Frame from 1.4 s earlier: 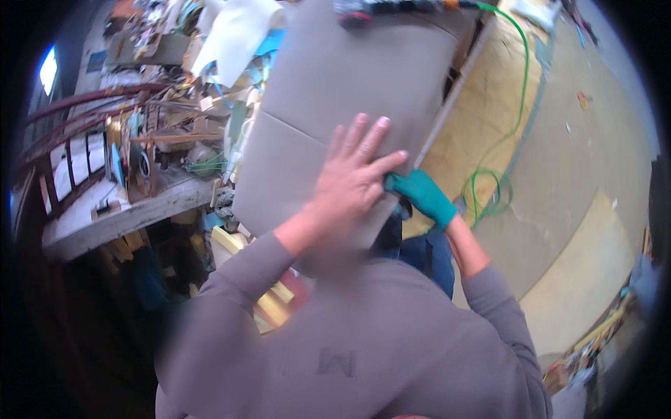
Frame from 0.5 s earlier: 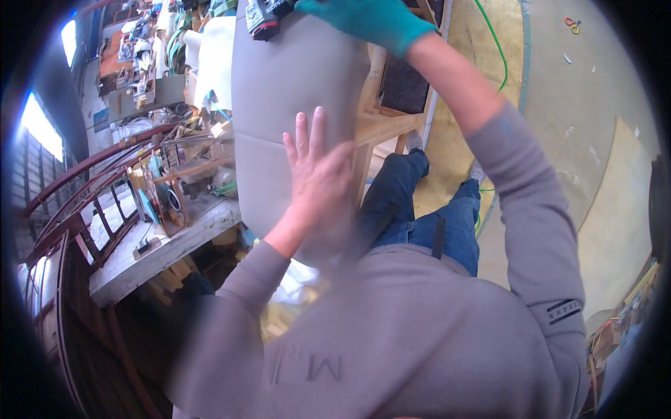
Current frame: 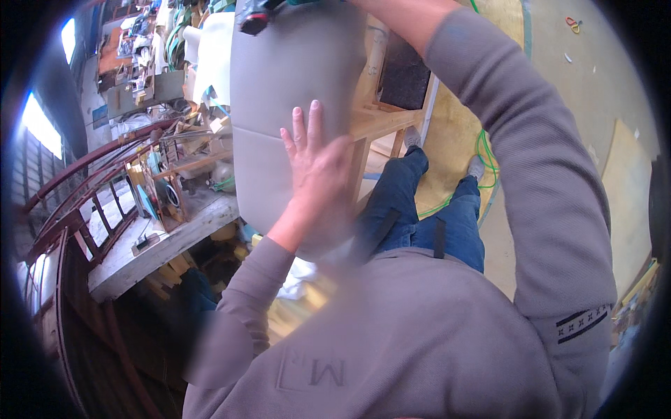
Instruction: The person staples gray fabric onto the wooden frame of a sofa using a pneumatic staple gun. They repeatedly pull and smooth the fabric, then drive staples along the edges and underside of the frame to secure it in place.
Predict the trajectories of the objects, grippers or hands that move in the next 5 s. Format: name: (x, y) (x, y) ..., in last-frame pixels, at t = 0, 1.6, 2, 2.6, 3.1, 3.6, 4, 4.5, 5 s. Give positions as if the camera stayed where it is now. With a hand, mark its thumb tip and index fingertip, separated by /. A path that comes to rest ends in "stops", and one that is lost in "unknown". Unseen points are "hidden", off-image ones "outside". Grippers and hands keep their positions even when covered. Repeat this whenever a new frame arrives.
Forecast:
pneumatic staple gun: (267, 10) (374, 162) (507, 170) (558, 177) (553, 119) (596, 67) hidden hidden hidden
gray upholstery fabric: (294, 105) (294, 92) outside stops
left hand: (343, 154)/(349, 143) (328, 156)/(337, 136) (311, 173)/(296, 139) (344, 191)/(334, 163) outside outside unknown
right hand: outside (376, 168)/(367, 147) (501, 177)/(503, 166) (548, 175)/(549, 176) (546, 132)/(552, 131) (590, 73)/(592, 74) unknown

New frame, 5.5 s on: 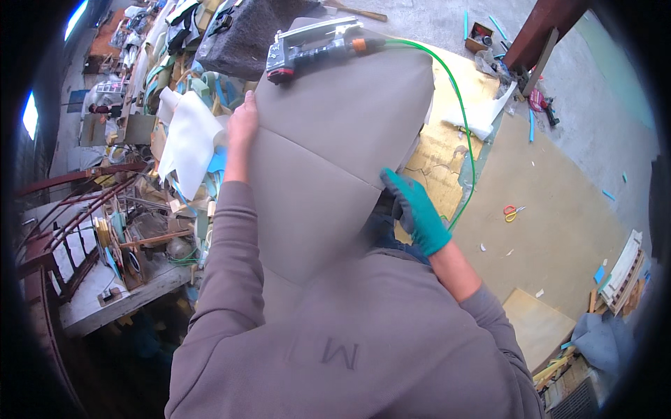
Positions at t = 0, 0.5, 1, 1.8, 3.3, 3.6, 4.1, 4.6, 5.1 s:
gray upholstery fabric: (320, 183) (311, 174) (299, 169) (317, 184) (313, 188) (311, 186) (294, 181) (266, 170) (270, 168)
left hand: (249, 91)/(248, 107) (308, 151)/(296, 137) (356, 210)/(347, 211) (250, 108)/(252, 111) (251, 139)/(247, 133) (330, 153)/(326, 122) (350, 191)/(375, 169) (346, 185)/(366, 167) (354, 187)/(366, 168)
right hand: (388, 192)/(385, 183) (371, 184)/(380, 194) (383, 190)/(383, 194) (373, 195)/(359, 180) (377, 218)/(361, 193) (378, 221)/(363, 195) (361, 193)/(365, 207) (353, 192)/(346, 192) (386, 80)/(380, 60)

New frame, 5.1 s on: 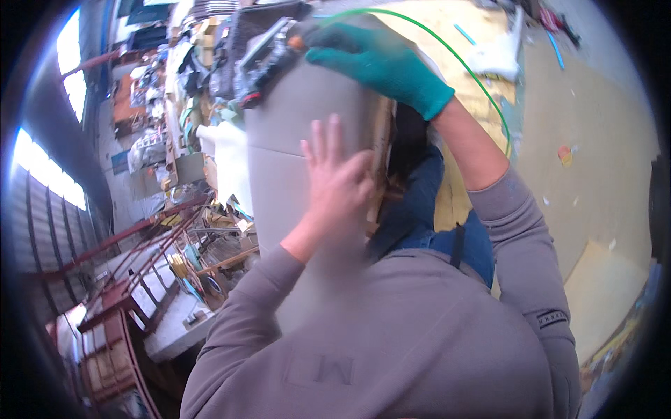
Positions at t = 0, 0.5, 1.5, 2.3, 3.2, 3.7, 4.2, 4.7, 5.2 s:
pneumatic staple gun: (266, 63) (265, 67) (397, 186) (464, 182) (508, 301) (512, 281) (510, 275) (458, 236) (422, 203)
gray upholstery fabric: (304, 173) (315, 177) (287, 187) (301, 229) (301, 229) (301, 229) (301, 229) (301, 229) (293, 204)
left hand: (364, 176)/(370, 154) (373, 175)/(379, 155) (348, 176)/(356, 153) (362, 167)/(361, 141) (337, 270)/(322, 250) (342, 269)/(326, 254) (323, 247)/(308, 225) (336, 188)/(327, 157) (347, 198)/(346, 169)
right hand: (334, 64)/(320, 47) (271, 63)/(266, 61) (394, 196)/(394, 182) (458, 197)/(461, 185) (499, 303)/(502, 301) (506, 291)/(510, 287) (506, 287)/(507, 279) (451, 250)/(456, 238) (415, 219)/(418, 208)

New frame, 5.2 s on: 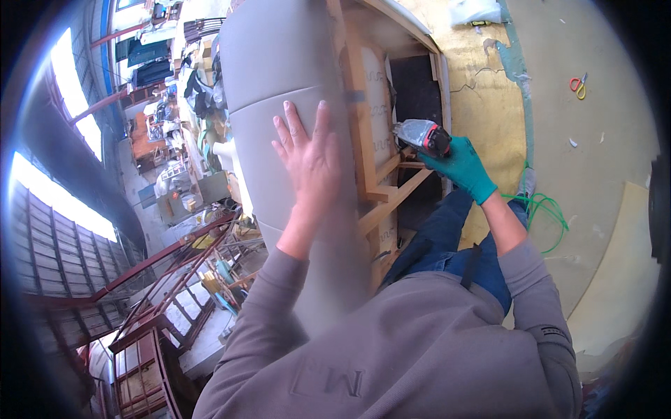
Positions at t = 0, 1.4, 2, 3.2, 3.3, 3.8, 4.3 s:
pneumatic staple gun: (425, 138) (374, 130) (395, 169) (385, 211) (382, 214) (376, 214) (418, 252)
gray upholstery fabric: (294, 178) (280, 182) (289, 196) (296, 205) (297, 206) (301, 209) (312, 248)
left hand: (331, 138)/(322, 107) (331, 142)/(327, 110) (329, 175)/(324, 145) (334, 165)/(332, 143) (334, 164)/(332, 142) (332, 160)/(331, 140) (327, 191)/(314, 163)
right hand: (420, 156)/(423, 147) (382, 146)/(377, 126) (398, 181)/(396, 167) (391, 219)/(381, 200) (386, 220)/(379, 202) (382, 218)/(382, 203) (420, 259)/(419, 245)

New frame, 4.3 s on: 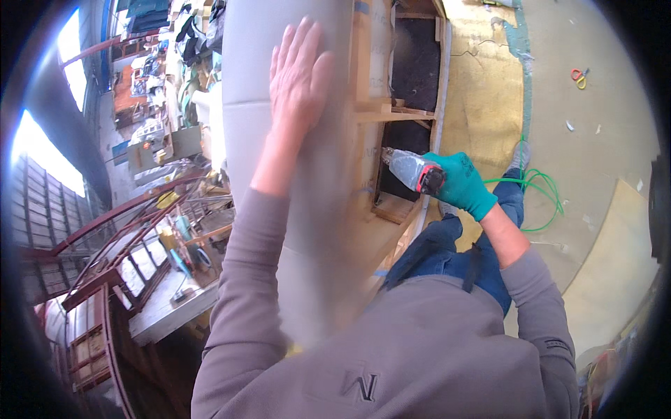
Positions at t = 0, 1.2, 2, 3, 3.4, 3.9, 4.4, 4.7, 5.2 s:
pneumatic staple gun: (416, 172) (392, 177) (371, 159) (379, 194) (367, 191) (399, 199) (370, 223) (369, 223) (410, 250)
gray upholstery fabric: (283, 136) (285, 151) (285, 141) (289, 150) (288, 149) (291, 159) (288, 170) (287, 174) (287, 212)
left hand: (318, 58)/(309, 30) (332, 148)/(333, 119) (325, 154)/(331, 125) (323, 185)/(326, 157) (325, 184)/(332, 159) (323, 213)/(327, 184) (322, 219)/(328, 186) (322, 218)/(329, 183) (303, 221)/(292, 196)
right hand: (418, 182)/(417, 162) (394, 187)/(392, 170) (369, 174)/(371, 152) (384, 206)/(382, 190) (369, 202)/(365, 179) (395, 211)/(395, 196) (370, 238)/(367, 220) (367, 232)/(364, 216) (407, 262)/(411, 252)

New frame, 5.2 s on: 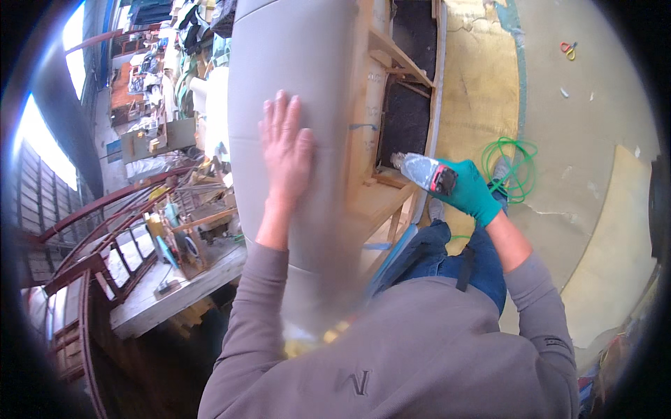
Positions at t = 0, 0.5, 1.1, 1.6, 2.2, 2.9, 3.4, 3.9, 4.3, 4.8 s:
pneumatic staple gun: (428, 174) (380, 237) (372, 232) (389, 207) (370, 180) (397, 192) (372, 214) (379, 227) (364, 236) (386, 261)
gray upholstery fabric: (288, 120) (310, 142) (290, 173) (292, 164) (290, 166) (287, 165) (287, 179) (291, 182) (292, 192) (294, 237)
left hand: (305, 132)/(295, 102) (237, 151)/(253, 147) (321, 168)/(310, 136) (332, 178)/(333, 151) (331, 180)/(336, 153) (323, 210)/(323, 180) (327, 211)/(329, 186) (326, 214)/(329, 187) (326, 213)/(331, 184) (321, 227)/(318, 199)
right hand: (425, 188)/(429, 177) (376, 245)/(381, 238) (372, 241)/(373, 228) (385, 216)/(387, 205) (372, 194)/(373, 176) (389, 203)/(394, 195) (371, 223)/(373, 211) (377, 234)/(377, 225) (365, 245)/(362, 233) (383, 270)/(388, 264)

